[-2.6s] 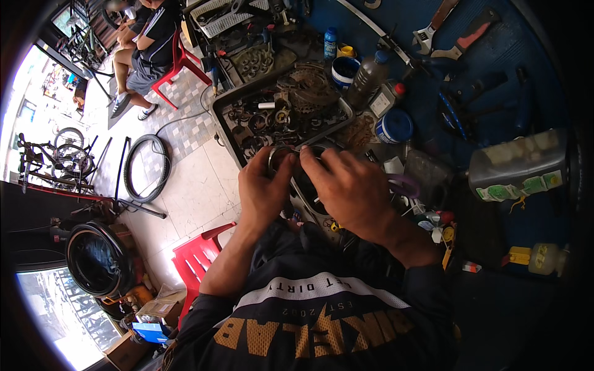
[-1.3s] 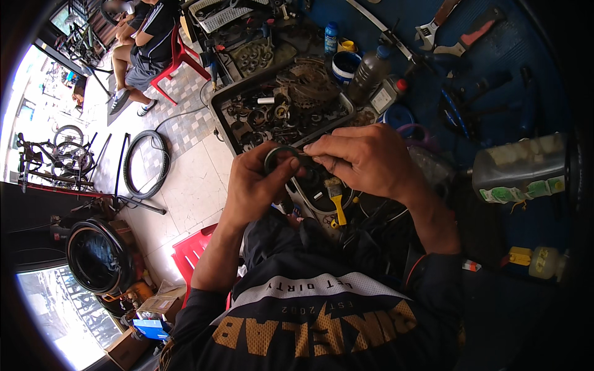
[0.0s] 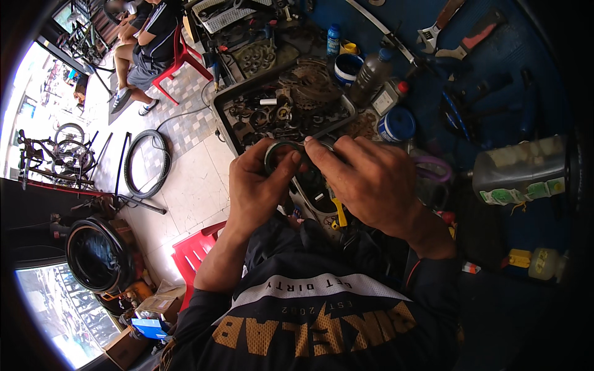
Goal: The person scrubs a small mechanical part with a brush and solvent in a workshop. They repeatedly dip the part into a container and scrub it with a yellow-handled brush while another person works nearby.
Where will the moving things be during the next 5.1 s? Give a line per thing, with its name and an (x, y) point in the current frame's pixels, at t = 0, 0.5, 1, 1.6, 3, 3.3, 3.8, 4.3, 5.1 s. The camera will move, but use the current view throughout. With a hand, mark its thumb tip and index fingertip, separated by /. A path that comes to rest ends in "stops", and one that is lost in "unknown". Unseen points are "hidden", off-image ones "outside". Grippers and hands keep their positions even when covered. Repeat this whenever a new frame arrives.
metal bearing ring: (283, 158) (284, 158) (289, 158) (286, 157) (296, 157) (298, 150) (295, 163) (302, 172) (304, 170)
yellow-handled brush: (339, 210) (339, 210) (339, 210) (339, 210) (339, 210) (339, 210) (339, 210) (339, 210) (364, 178)
purple-handled scissors: (420, 167) (421, 168) (415, 198) (420, 146) (395, 135) (401, 148) (374, 177) (377, 178) (384, 180)
green bearing seal ring: hidden hidden hidden hidden (300, 155) (315, 154) (312, 175) hidden hidden
left hand: (297, 155)/(296, 157) (301, 153)/(296, 157) (297, 157)/(291, 151) (296, 158)/(293, 154) (310, 158)/(300, 151) (303, 153)/(300, 153) (297, 158)/(297, 160) (301, 168)/(304, 169) (304, 162)/(307, 163)
right hand: (332, 165)/(312, 140) (331, 166)/(310, 141) (321, 170)/(319, 147) (328, 160)/(310, 144) (314, 161)/(326, 152) (322, 156)/(336, 152) (335, 173)/(337, 171) (359, 172)/(359, 170) (346, 196)/(353, 185)

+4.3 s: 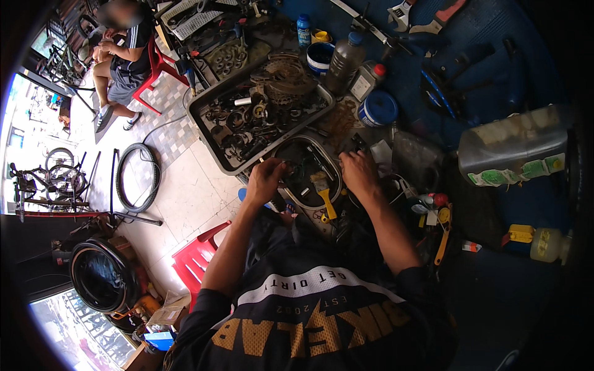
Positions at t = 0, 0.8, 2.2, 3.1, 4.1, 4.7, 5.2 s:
metal bearing ring: (285, 169) (287, 166) (293, 156) (293, 166) (292, 168) (295, 165) (290, 161)
yellow-handled brush: (324, 194) (331, 179) (331, 162) (325, 176) (332, 173) (329, 187) (328, 164)
left hand: (284, 164)/(287, 165) (286, 158)/(289, 159) (289, 158)/(291, 151) (285, 154)/(290, 152) (283, 158)/(289, 163) (298, 169)/(301, 155) (288, 163)/(288, 156)
right hand: (344, 162)/(344, 159) (331, 188)/(338, 176) (319, 153)/(322, 161) (308, 173)/(311, 169) (316, 172)/(320, 163) (316, 186)/(320, 180) (307, 159)/(312, 156)

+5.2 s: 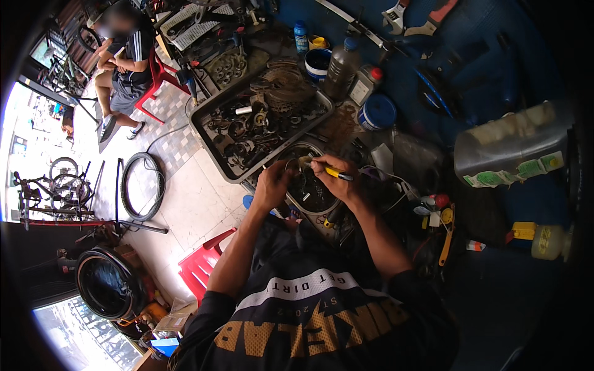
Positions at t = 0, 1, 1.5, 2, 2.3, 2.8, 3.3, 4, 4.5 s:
yellow-handled brush: (328, 170) (328, 185) (331, 171) (327, 176) (332, 173) (338, 186) (324, 172) (333, 172) (333, 172)
left hand: (290, 170)/(290, 163) (285, 163)/(287, 155) (292, 168)/(294, 157) (291, 166)/(293, 160) (289, 164)/(291, 161) (290, 165)/(292, 156) (295, 174)/(302, 168) (289, 165)/(291, 159) (287, 163)/(293, 161)
right hand: (308, 165)/(313, 162) (317, 184)/(317, 174) (314, 165)/(319, 166) (312, 173)/(318, 170) (317, 171)/(323, 169) (327, 184)/(331, 179) (309, 162)/(314, 163) (319, 161)/(322, 170) (316, 167)/(321, 172)

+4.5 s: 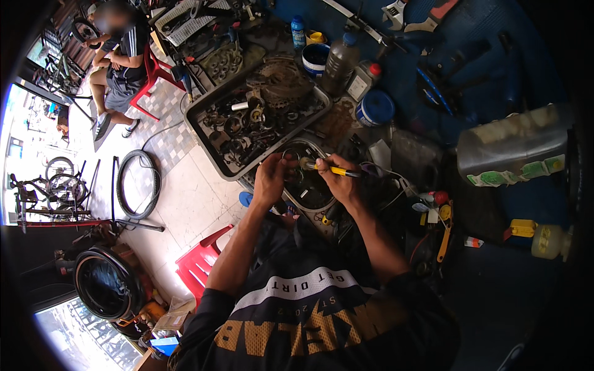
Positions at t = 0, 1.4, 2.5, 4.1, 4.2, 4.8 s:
left hand: (284, 159)/(290, 157) (297, 168)/(300, 167) (285, 172)/(287, 162) (292, 161)/(293, 154) (292, 159)/(294, 154) (287, 149)/(291, 156)
right hand: (314, 163)/(319, 169) (305, 162)/(309, 162) (307, 163)/(312, 161) (310, 168)/(311, 164) (312, 163)/(314, 158) (315, 162)/(316, 155)

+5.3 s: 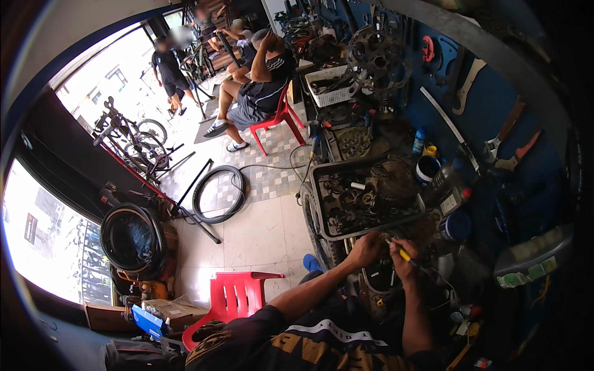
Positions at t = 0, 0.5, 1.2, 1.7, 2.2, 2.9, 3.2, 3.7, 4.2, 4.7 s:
metal bearing ring: (383, 239) (383, 240) (382, 244) (385, 240) (378, 236) (373, 239) stops
left hand: (380, 242)/(381, 235) (381, 244)/(382, 239) (383, 238)/(374, 245) (378, 242)/(378, 235) (374, 239)/(376, 234) (370, 237)/(373, 233) (369, 236)/(369, 234) (370, 234)/(371, 236) (373, 240)/(378, 229) (372, 238)/(370, 234)

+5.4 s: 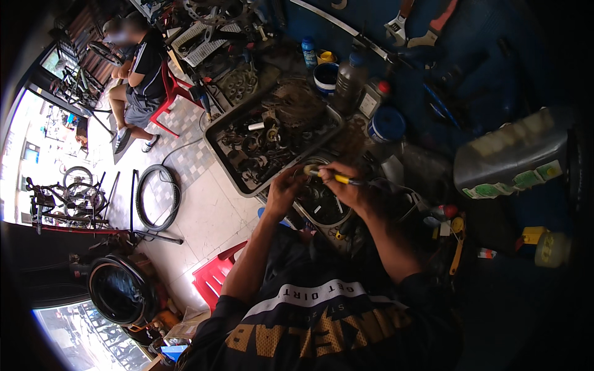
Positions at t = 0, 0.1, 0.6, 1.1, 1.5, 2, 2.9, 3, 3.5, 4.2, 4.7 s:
yellow-handled brush: (335, 176) (323, 185) (332, 179) (339, 177) (329, 185) (330, 180) (335, 179) (332, 185) (340, 181) (345, 179) (347, 180)
left hand: (300, 179)/(303, 172) (300, 179)/(303, 172) (299, 178)/(301, 172) (294, 174)/(298, 167) (292, 174)/(294, 165) (293, 175)/(296, 168) (300, 172)/(303, 168) (302, 172)/(301, 159) (305, 173)/(300, 162) (304, 174)/(302, 168) (304, 175)/(305, 173)

